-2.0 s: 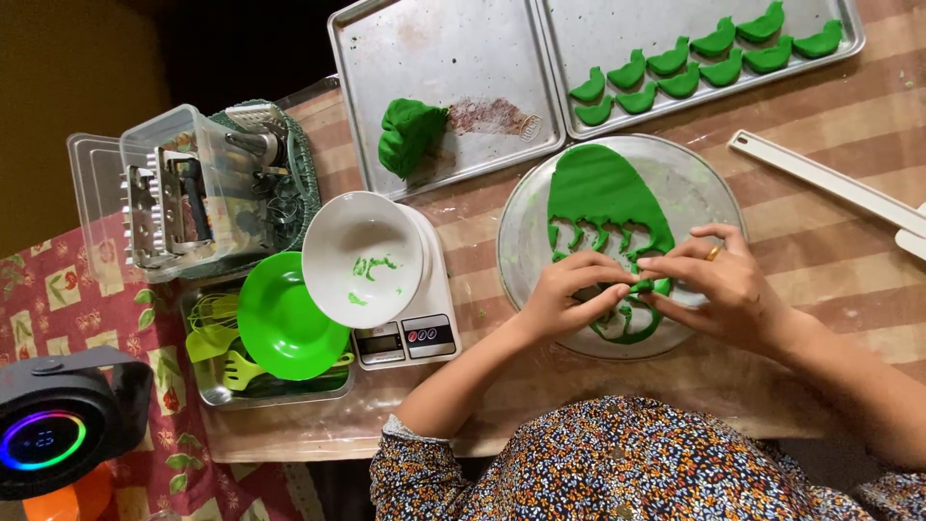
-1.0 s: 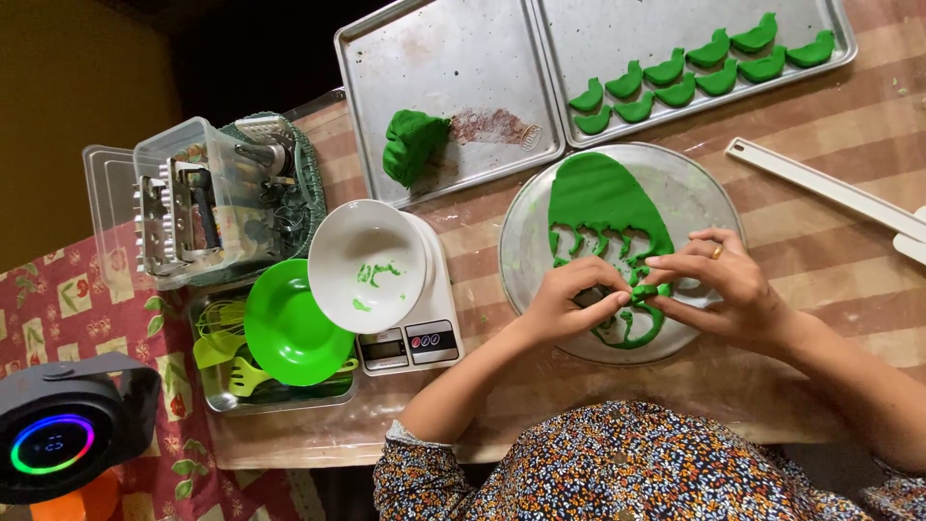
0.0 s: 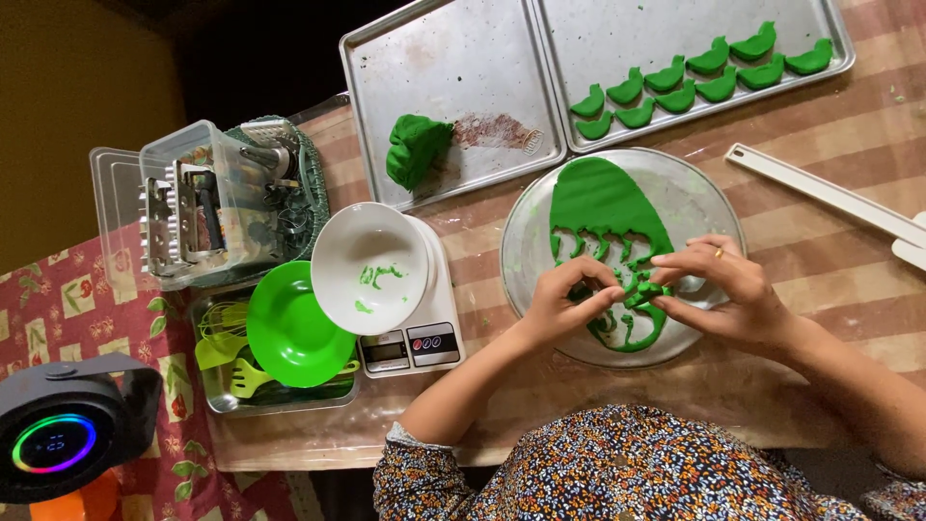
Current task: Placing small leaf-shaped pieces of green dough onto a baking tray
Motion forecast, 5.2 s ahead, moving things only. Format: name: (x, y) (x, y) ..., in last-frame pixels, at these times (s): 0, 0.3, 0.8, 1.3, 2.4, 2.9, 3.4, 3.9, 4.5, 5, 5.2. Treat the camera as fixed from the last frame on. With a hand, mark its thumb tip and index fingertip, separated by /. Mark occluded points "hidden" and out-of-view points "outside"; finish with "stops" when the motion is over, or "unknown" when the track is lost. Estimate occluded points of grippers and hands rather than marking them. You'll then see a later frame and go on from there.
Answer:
small green bird-shaped dough piece: (647, 291) (639, 291) (639, 300) (638, 302) (633, 299) (634, 296) (631, 299) (632, 297) (634, 296) (634, 296) (625, 287)
left hand: (619, 292)/(614, 287) (622, 298)/(633, 283) (626, 304)/(630, 295) (624, 304)/(629, 300) (627, 308)/(631, 292) (628, 307)/(630, 292) (628, 307)/(630, 293) (627, 308)/(627, 293) (627, 307)/(623, 288) (624, 307)/(624, 287) (619, 297)/(614, 278)
right hand: (657, 301)/(657, 263) (651, 300)/(652, 260) (650, 309)/(650, 266) (653, 315)/(650, 265) (646, 310)/(649, 294) (645, 307)/(649, 282) (642, 311)/(645, 285) (647, 306)/(644, 294) (644, 306)/(641, 289) (647, 304)/(640, 294) (643, 309)/(643, 284)

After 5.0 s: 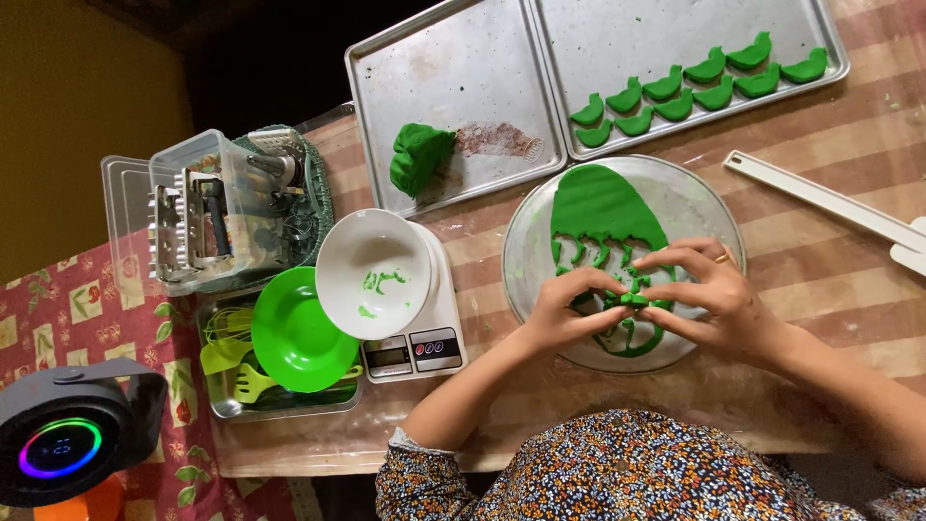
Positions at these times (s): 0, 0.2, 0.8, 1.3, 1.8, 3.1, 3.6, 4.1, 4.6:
left hand: (624, 311)/(624, 291) (619, 301)/(614, 282) (628, 315)/(622, 286) (629, 319)/(626, 290) (632, 328)/(634, 291) (630, 322)/(629, 297) (628, 321)/(627, 297) (630, 325)/(631, 304) (623, 311)/(625, 303)

